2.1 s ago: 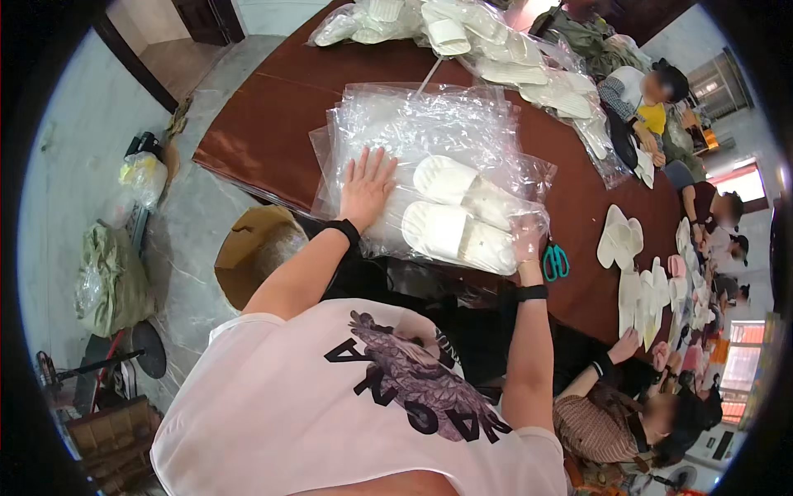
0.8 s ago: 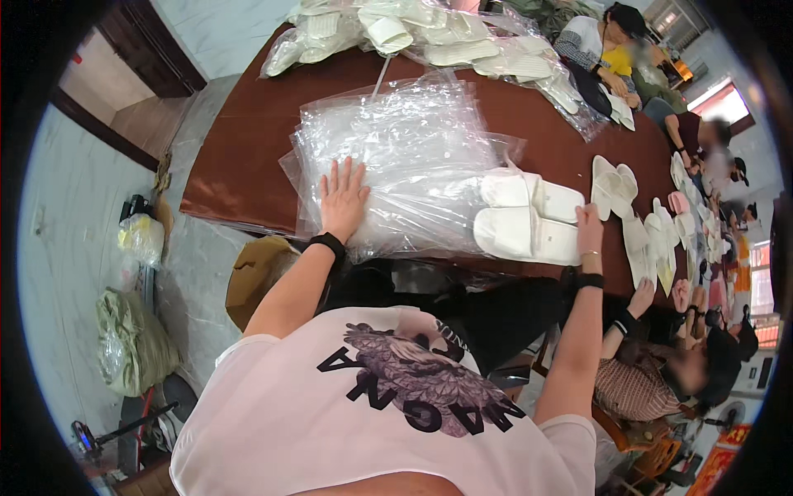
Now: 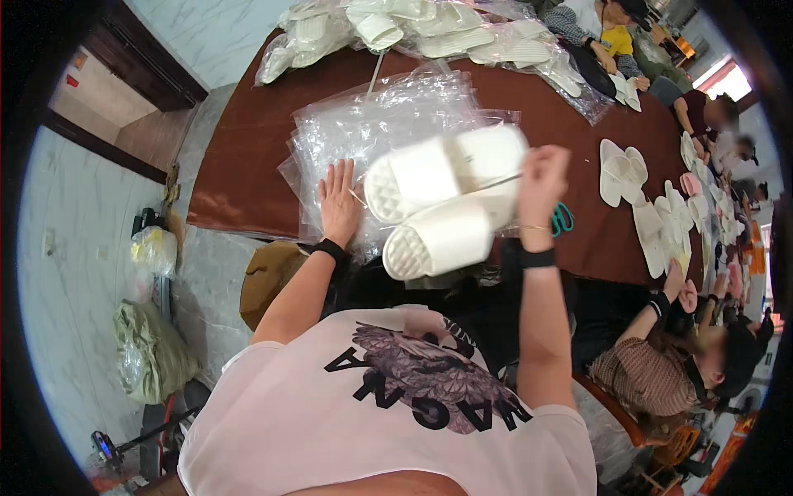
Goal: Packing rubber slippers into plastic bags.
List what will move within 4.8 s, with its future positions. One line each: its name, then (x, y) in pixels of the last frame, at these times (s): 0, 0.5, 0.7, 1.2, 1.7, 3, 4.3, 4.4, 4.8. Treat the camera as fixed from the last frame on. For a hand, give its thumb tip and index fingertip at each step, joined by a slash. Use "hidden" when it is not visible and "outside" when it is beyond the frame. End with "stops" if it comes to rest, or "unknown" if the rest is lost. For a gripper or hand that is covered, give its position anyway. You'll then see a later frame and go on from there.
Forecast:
white rubber slipper: (444, 170) (428, 183) (428, 183) (428, 183) (428, 183) (428, 183) (428, 183) (428, 183) (436, 174)
teal-handled scissors: (561, 217) (561, 217) (551, 209) (550, 225) (416, 265) (427, 233) stops
left hand: (359, 186)/(351, 161) (350, 187)/(350, 162) (384, 229)/(397, 209) (384, 233)/(386, 224) (373, 215)/(374, 212) (379, 232)/(379, 210) (387, 220)/(375, 216) (390, 217)/(378, 214) (396, 208)/(386, 207)
right hand: (535, 154)/(541, 156) (554, 197)/(560, 182) (557, 226)/(564, 208) (547, 225)/(550, 209) (422, 250)/(394, 266) (427, 230)/(419, 226) stops

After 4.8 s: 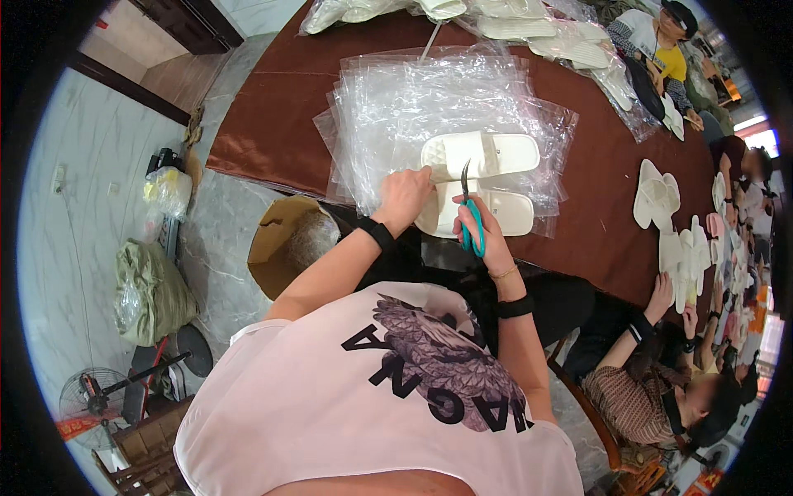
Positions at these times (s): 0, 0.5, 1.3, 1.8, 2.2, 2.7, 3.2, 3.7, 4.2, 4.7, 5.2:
teal-handled scissors: (470, 216) (561, 210) (566, 220) (566, 220) (566, 220) (558, 220) (560, 214) (527, 220) (552, 221) (569, 219) (569, 219)
left hand: (430, 182)/(420, 180) (392, 169)/(387, 169) (430, 192)/(431, 166) (476, 183)/(484, 181) (488, 204)/(498, 211) (495, 169)/(494, 162) (494, 166)/(492, 166) (505, 159)/(501, 158) (503, 137)/(500, 139) (402, 138)/(404, 153) (377, 228)/(377, 241)
right hand: (460, 207)/(455, 204) (553, 210)/(574, 196) (514, 162)/(510, 167) (483, 188)/(487, 190) (480, 212)/(480, 217) (564, 226)/(577, 212) (556, 227)/(575, 212) (524, 234)/(539, 214) (553, 220)/(560, 211) (593, 204)/(594, 200) (449, 216)/(443, 208)

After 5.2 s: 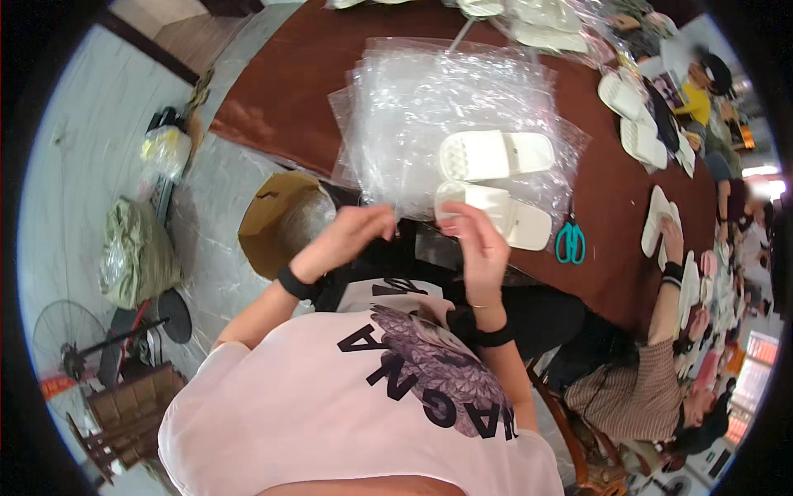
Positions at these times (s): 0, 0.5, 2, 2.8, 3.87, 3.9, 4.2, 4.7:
white rubber slipper: (496, 155) (496, 155) (505, 155) (535, 168) (631, 205) stops
white rubber slipper: (498, 215) (491, 213) (555, 230) (535, 222) (629, 215) stops
clear plastic bag: (468, 174) (468, 174) (468, 174) (468, 174) (468, 174) (468, 174) (473, 162) (489, 164)
left hand: (384, 220)/(381, 233) (224, 205)/(235, 213) (479, 149)/(466, 130) (539, 112)/(554, 102) (409, 130)/(412, 100) (410, 127)/(417, 100) (412, 114)/(420, 89) (409, 135)/(409, 132)
right hand: (461, 219)/(455, 209) (514, 230)/(508, 223) (552, 261)/(568, 247) (522, 259)/(545, 257) (526, 185)/(544, 161) (529, 183)/(549, 161) (546, 179)/(556, 163) (573, 175)/(575, 161)

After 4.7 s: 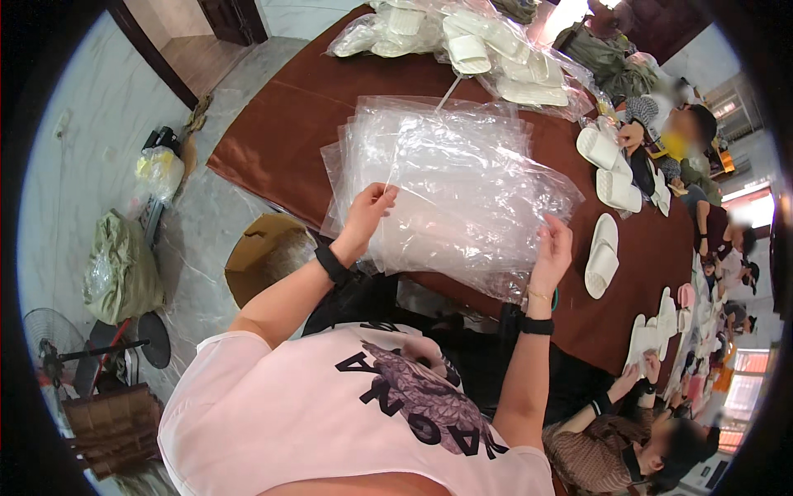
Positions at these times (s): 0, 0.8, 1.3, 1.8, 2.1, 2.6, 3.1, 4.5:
clear plastic bag: (468, 223) (468, 208) (455, 208) (441, 202) (441, 202) (441, 202) (441, 202) hidden
white rubber slipper: hidden hidden hidden hidden hidden hidden (463, 49) (439, 162)
clear plastic bag: hidden hidden hidden hidden hidden hidden (477, 50) (450, 194)
left hand: (396, 192)/(396, 189) (399, 177)/(393, 152) (365, 197)/(374, 165) (371, 192)/(373, 167) (377, 181)/(369, 157) (380, 73)/(383, 80) (467, 64)/(465, 74) (373, 123)/(370, 109)
right hand: (546, 232)/(549, 219) (506, 238)/(528, 214) (399, 214)/(399, 184) unknown

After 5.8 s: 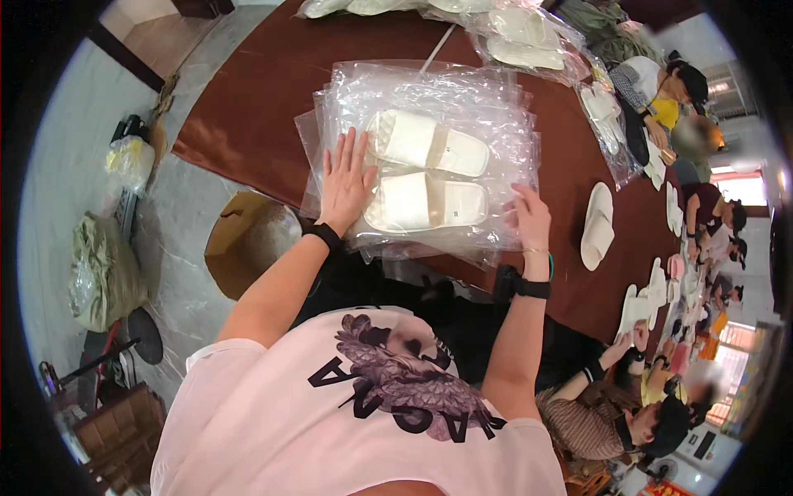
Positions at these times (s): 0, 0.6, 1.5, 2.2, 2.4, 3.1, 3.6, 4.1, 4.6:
teal-handled scissors: (541, 259) (541, 259) (541, 259) (541, 259) (541, 259) (541, 259) (536, 256) (531, 255) (521, 264)
white rubber slipper: (429, 143) (426, 142) (636, 210) (604, 146) (403, 192) (471, 173) stops
white rubber slipper: (425, 203) (426, 210) (592, 237) (515, 284) (380, 267) (446, 224) stops
clear plastic bag: (434, 174) (416, 175) (442, 188) stops
left hand: (371, 167)/(363, 134) (374, 169)/(365, 135) (376, 167)/(367, 136) (382, 165)/(368, 133) (369, 171)/(361, 141) (365, 161)/(356, 130) (407, 201)/(417, 196) (401, 213)/(413, 200) (412, 180)/(405, 174)
right hand: (522, 197)/(516, 188) (483, 169)/(484, 173) (658, 265)/(640, 271) (632, 250)/(612, 252) (483, 205)/(482, 217) (532, 215)/(535, 214) (535, 268)/(551, 260) (526, 267)/(541, 257) (520, 269)/(525, 251)

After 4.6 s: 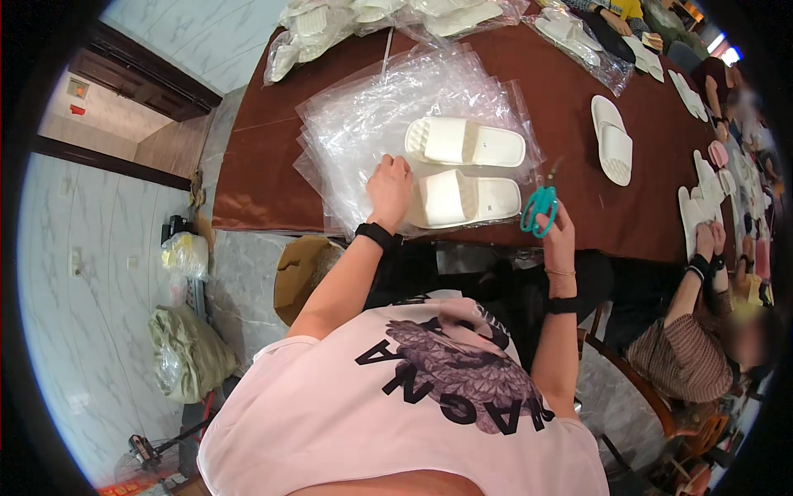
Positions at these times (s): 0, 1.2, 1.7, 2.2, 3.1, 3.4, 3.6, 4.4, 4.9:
teal-handled scissors: (540, 205) (454, 199) (574, 199) (563, 180) (579, 190) stops
white rubber slipper: (465, 143) (465, 143) (465, 143) (465, 143) (471, 146) (474, 174) (475, 148) (518, 161) (653, 169)
white rubber slipper: (461, 200) (461, 200) (461, 200) (461, 200) (533, 228) (531, 217) (520, 217) (514, 211) (650, 182)
left hand: (411, 172)/(403, 170) (379, 181)/(380, 183) (233, 266)/(233, 267) (267, 294)/(256, 295) (432, 159)/(428, 146) (447, 143)/(448, 130) (445, 133)/(447, 120) (475, 127)/(539, 136) (395, 50)/(396, 44)
right hand: (541, 210)/(542, 192) (450, 193)/(441, 189) (572, 201)/(584, 182) (569, 179)/(570, 168) (525, 214)/(532, 201) (516, 249)/(521, 236) (507, 261)/(509, 247) (518, 259)/(536, 245) (645, 180)/(652, 171)

